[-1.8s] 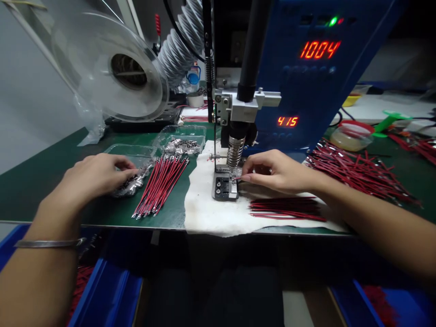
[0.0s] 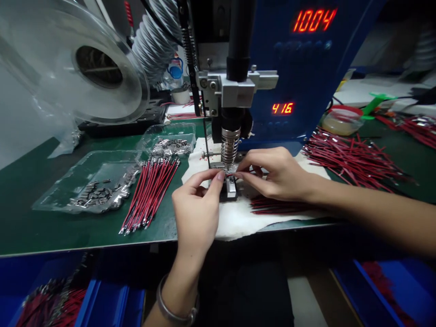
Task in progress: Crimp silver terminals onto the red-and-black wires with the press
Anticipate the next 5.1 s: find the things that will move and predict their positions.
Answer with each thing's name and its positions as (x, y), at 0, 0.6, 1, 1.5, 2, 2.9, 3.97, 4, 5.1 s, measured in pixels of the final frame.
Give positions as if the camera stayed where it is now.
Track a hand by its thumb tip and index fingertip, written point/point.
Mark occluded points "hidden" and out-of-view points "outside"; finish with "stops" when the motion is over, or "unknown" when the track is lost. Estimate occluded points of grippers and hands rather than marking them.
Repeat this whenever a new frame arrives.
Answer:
left hand: (226, 173)/(223, 173) (227, 172)/(219, 175) (225, 173)/(219, 177) (224, 173)/(219, 176) (224, 175)/(219, 177) (223, 175)/(219, 178) (224, 173)/(220, 177) (225, 173)/(221, 177) (218, 171)/(221, 188)

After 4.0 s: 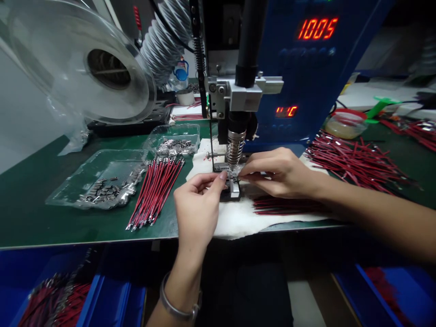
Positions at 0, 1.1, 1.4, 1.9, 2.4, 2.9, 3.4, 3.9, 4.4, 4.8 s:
red-and-black wire: (256, 176) (257, 176) (257, 176) (257, 176) (277, 199) (150, 183) hidden hidden hidden hidden
silver terminal: (229, 175) (227, 177) (227, 177) (227, 177) (249, 194) hidden hidden hidden hidden hidden
left hand: (229, 173)/(224, 178) (222, 171)/(225, 188) (220, 171)/(224, 186) (222, 170)/(224, 186) (276, 218)/(285, 223) (164, 176)/(157, 182) (145, 168)/(137, 173) (118, 175)/(111, 172) (119, 170)/(109, 178) (212, 165)/(210, 160)
right hand: (249, 178)/(243, 182) (248, 178)/(243, 181) (248, 178)/(244, 180) (248, 179)/(243, 181) (262, 207)/(267, 210) (266, 196)/(264, 197) (273, 196)/(270, 200) (275, 195)/(274, 201) (275, 192)/(269, 200) (272, 194)/(272, 197)

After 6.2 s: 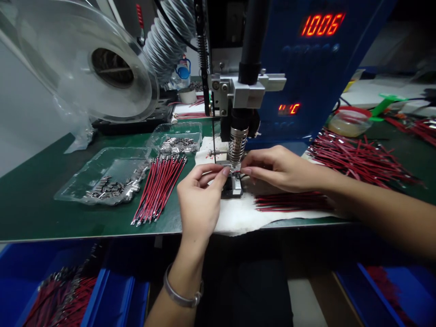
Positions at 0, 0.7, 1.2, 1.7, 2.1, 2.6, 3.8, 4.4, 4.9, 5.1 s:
red-and-black wire: (258, 173) (255, 171) (256, 171) (256, 172) (256, 172) (256, 172) (267, 200) (150, 187) hidden hidden
silver terminal: (231, 169) (232, 172) (231, 172) (231, 172) (231, 173) (231, 173) (248, 199) hidden hidden hidden
left hand: (230, 169)/(224, 168) (232, 170)/(225, 173) (230, 170)/(225, 174) (230, 171)/(225, 175) (230, 171)/(224, 175) (230, 172)/(225, 175) (274, 210)/(279, 223) (162, 182)/(155, 187) (126, 162)/(113, 166) (104, 171)/(94, 172)
right hand: (245, 173)/(244, 176) (246, 174)/(242, 175) (246, 174)/(241, 176) (246, 174)/(244, 178) (246, 174)/(243, 177) (246, 174)/(242, 177) (259, 199)/(253, 200) (268, 195)/(266, 195) (270, 197)/(267, 199) (269, 195)/(263, 200)

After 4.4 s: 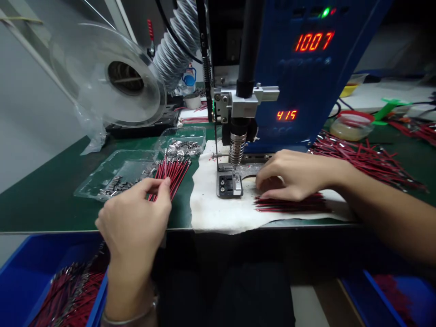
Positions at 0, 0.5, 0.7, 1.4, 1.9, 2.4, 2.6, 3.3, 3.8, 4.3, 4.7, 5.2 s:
red-and-black wire: hidden hidden hidden (270, 189) (259, 173) stops
silver terminal: hidden hidden hidden hidden hidden (187, 163) (224, 166) (232, 170) stops
left hand: (169, 182)/(162, 186) (138, 163)/(125, 167) (118, 171)/(108, 172) (126, 178)/(115, 179) (126, 180)/(115, 180) (185, 163)/(184, 162) (223, 168)/(221, 164) (231, 173)/(229, 170) (232, 173)/(224, 172) stops
right hand: (267, 195)/(265, 195) (269, 197)/(266, 200) (268, 196)/(263, 200) (261, 188)/(259, 192) (248, 177)/(242, 179) stops

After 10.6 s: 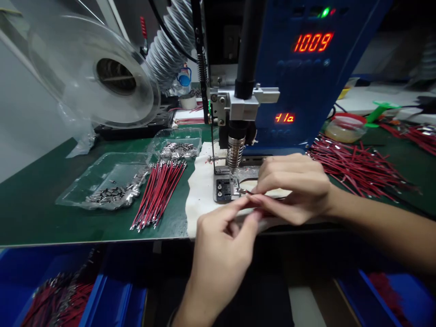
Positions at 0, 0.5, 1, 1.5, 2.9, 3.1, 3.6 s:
red-and-black wire: (268, 198) (165, 184) hidden hidden hidden hidden hidden
silver terminal: hidden hidden hidden hidden (214, 168) (215, 169) (226, 173)
left hand: (256, 213)/(255, 209) (167, 176)/(161, 174) (128, 166)/(114, 174) (132, 186)/(129, 185) (217, 168)/(216, 172) (217, 170)/(218, 175) (226, 178)/(225, 172)
right hand: (255, 199)/(257, 200) (260, 202)/(265, 201) (266, 201)/(263, 204) (268, 197)/(261, 202) (246, 178)/(240, 178) stops

